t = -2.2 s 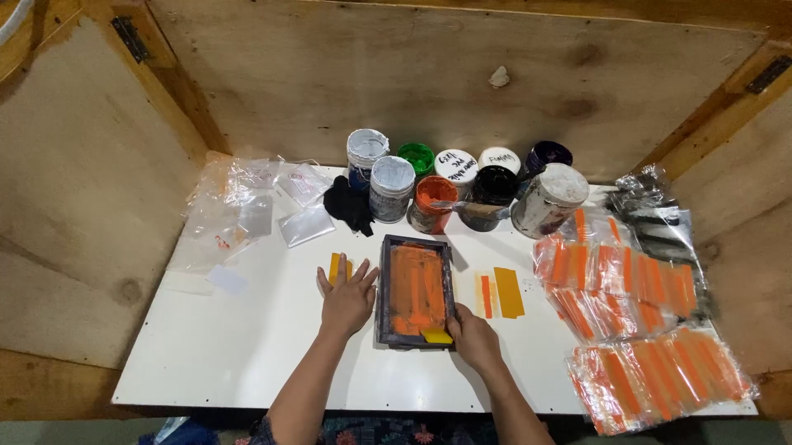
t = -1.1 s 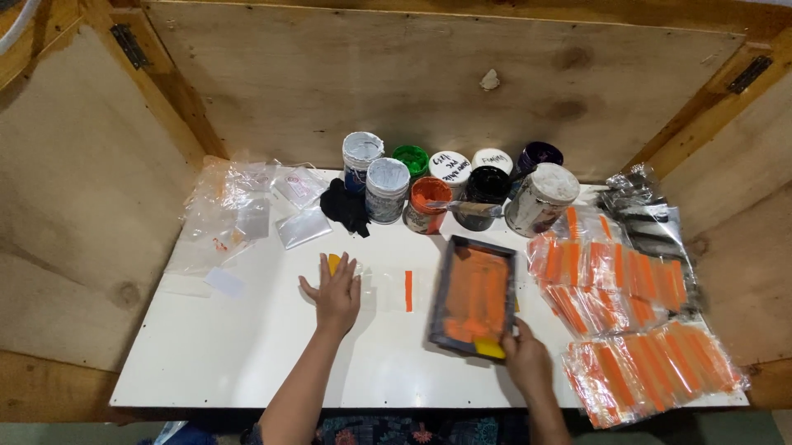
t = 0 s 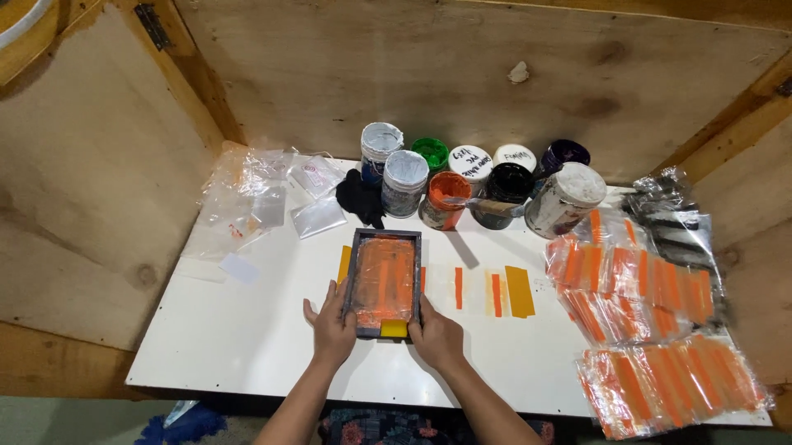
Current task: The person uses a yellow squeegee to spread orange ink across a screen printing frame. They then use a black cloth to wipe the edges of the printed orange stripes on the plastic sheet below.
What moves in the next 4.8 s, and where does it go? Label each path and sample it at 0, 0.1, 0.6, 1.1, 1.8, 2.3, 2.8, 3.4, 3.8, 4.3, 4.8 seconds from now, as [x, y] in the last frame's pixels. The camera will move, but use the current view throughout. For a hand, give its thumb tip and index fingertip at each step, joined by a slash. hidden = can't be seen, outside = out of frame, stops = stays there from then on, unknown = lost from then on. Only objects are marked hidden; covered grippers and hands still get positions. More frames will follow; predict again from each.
yellow squeegee: [394, 329] [393, 328] [396, 329] [395, 330] [393, 331] [388, 318] [390, 264] [386, 278] [383, 314] [384, 276] [375, 321]
left hand: [348, 312]/[348, 279] [347, 312]/[348, 279] [349, 313]/[352, 278] [351, 311]/[350, 283] [363, 267]/[365, 249] [365, 254]/[370, 242] [357, 257]/[356, 229] stops
right hand: [411, 319]/[417, 291] [409, 320]/[416, 294] [414, 320]/[420, 292] [412, 322]/[420, 294] [388, 343]/[386, 326] [382, 324]/[399, 331] [395, 268]/[389, 265] [391, 282]/[395, 287] [392, 322]/[387, 321] [390, 277]/[390, 283] [374, 316]/[373, 318]

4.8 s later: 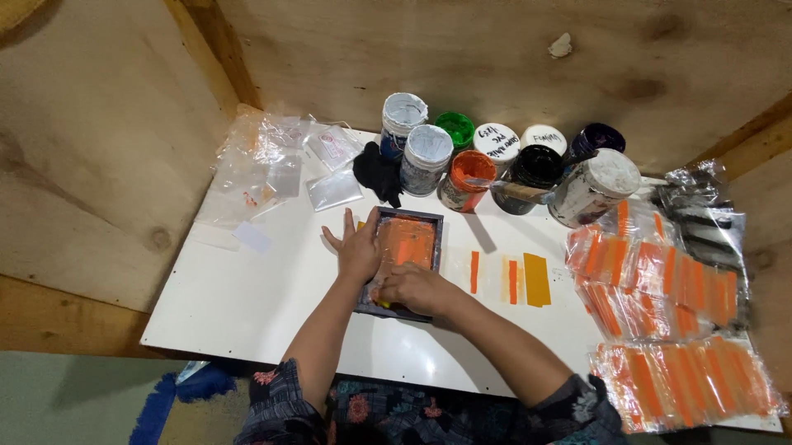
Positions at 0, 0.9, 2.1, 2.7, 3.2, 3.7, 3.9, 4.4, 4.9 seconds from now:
yellow squeegee: [387, 300] [405, 228] [392, 288] [392, 251] [403, 228] [400, 255] [397, 278] [411, 235] [403, 228]
right hand: [386, 296]/[385, 298] [410, 235]/[407, 236] [402, 294]/[396, 290] [399, 256]/[396, 264] [410, 233]/[406, 239] [409, 260]/[406, 263] [405, 284]/[401, 284] [407, 244]/[407, 246] [406, 237]/[406, 240]

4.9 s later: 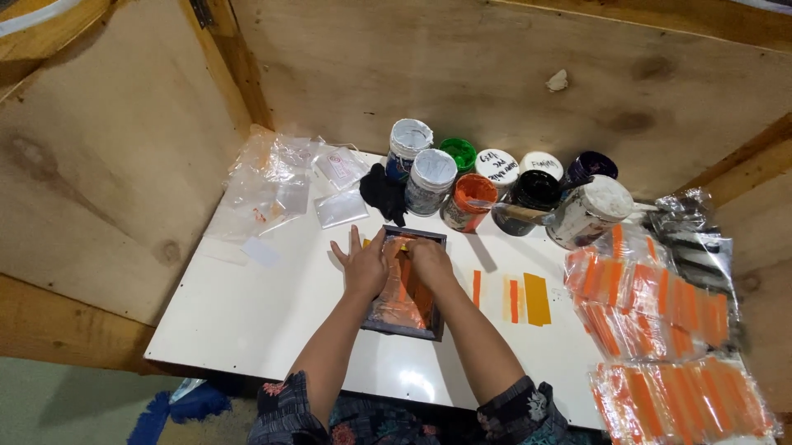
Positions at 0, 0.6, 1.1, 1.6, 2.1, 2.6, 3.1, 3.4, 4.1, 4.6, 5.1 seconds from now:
yellow squeegee: [408, 246] [408, 247] [406, 251] [406, 250] [401, 284] [416, 250] [396, 289] [404, 267] [398, 299] [405, 250] [409, 314]
right hand: [412, 255]/[411, 258] [412, 253]/[411, 257] [413, 255]/[411, 260] [413, 254]/[412, 260] [407, 291]/[405, 294] [417, 257]/[416, 257] [405, 297]/[400, 300] [403, 287]/[404, 275] [405, 308]/[405, 306] [410, 258]/[409, 262] [414, 322]/[409, 313]

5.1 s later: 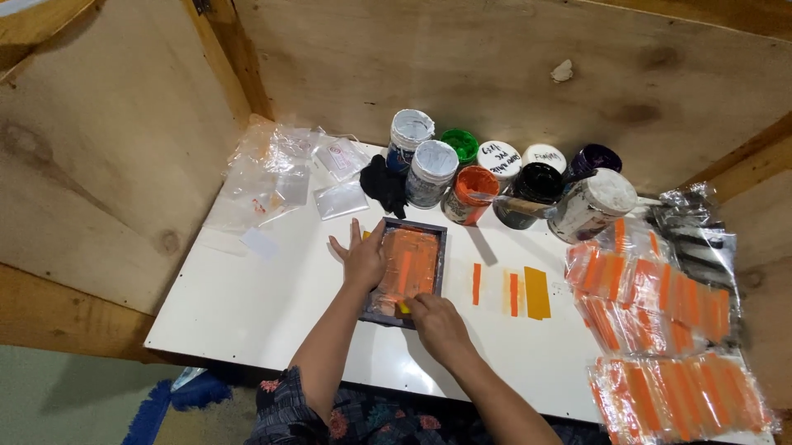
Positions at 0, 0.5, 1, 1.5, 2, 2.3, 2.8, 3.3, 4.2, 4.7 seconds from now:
dark screen printing frame with orange ink: [403, 272] [404, 272] [404, 272] [406, 272] [406, 273] [404, 273] [405, 272] [405, 270] [289, 279] [323, 282]
yellow squeegee: [407, 307] [413, 318] [413, 318] [411, 317] [410, 318] [407, 317] [406, 316] [404, 315] [298, 329] [326, 332]
left hand: [377, 246]/[382, 224] [349, 266]/[349, 251] [354, 265]/[354, 256] [386, 264]/[375, 252] [383, 261]/[376, 251] [380, 260]/[374, 252] [381, 262]/[374, 254] [382, 261]/[373, 254] [253, 279]/[255, 279] [292, 273]/[288, 267]
right hand: [413, 314]/[408, 305] [451, 328]/[452, 315] [451, 326]/[449, 310] [461, 309]/[457, 294] [460, 311]/[454, 302] stops

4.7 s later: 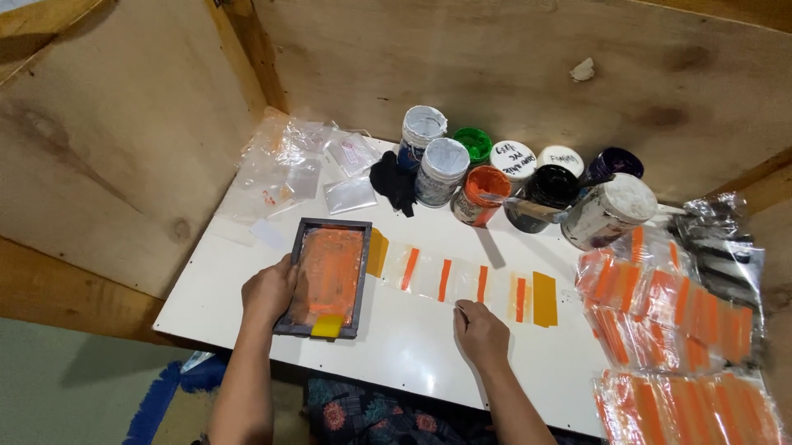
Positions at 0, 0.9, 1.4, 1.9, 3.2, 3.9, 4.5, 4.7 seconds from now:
black cloth: [394, 182] [394, 182] [394, 182] [391, 182] [528, 389] [551, 386] [559, 376] [558, 375]
left hand: [295, 267]/[292, 261] [396, 266]/[403, 257] [457, 307]/[458, 299] [410, 224]/[405, 210] [505, 386]/[514, 382] [530, 375]/[529, 355] [559, 370]/[536, 327] [560, 370]/[536, 328]
right hand: [458, 313]/[459, 305] [554, 282]/[552, 273] [566, 289]/[565, 281] [556, 285]/[556, 282] [540, 384]/[546, 361] [580, 346]/[586, 349] [555, 327]/[537, 320] [549, 326]/[533, 322]

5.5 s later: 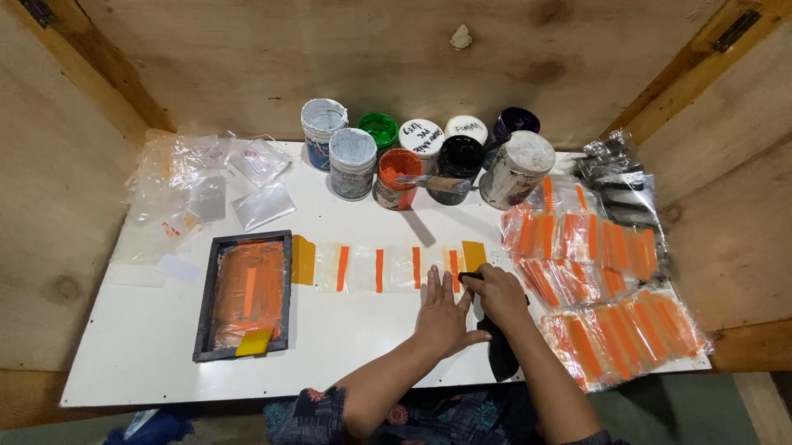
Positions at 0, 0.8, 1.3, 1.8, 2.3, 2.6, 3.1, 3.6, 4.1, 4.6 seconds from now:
left hand: [495, 335]/[469, 292] [494, 339]/[480, 293] [496, 343]/[481, 300] stops
right hand: [480, 282]/[459, 281] [479, 280]/[473, 268] [474, 284]/[465, 275] [463, 277]/[470, 278] [475, 286]/[464, 278] [473, 290]/[463, 281] [471, 287]/[463, 275] [475, 284]/[465, 274] [471, 287]/[462, 275] [471, 281]/[461, 267]

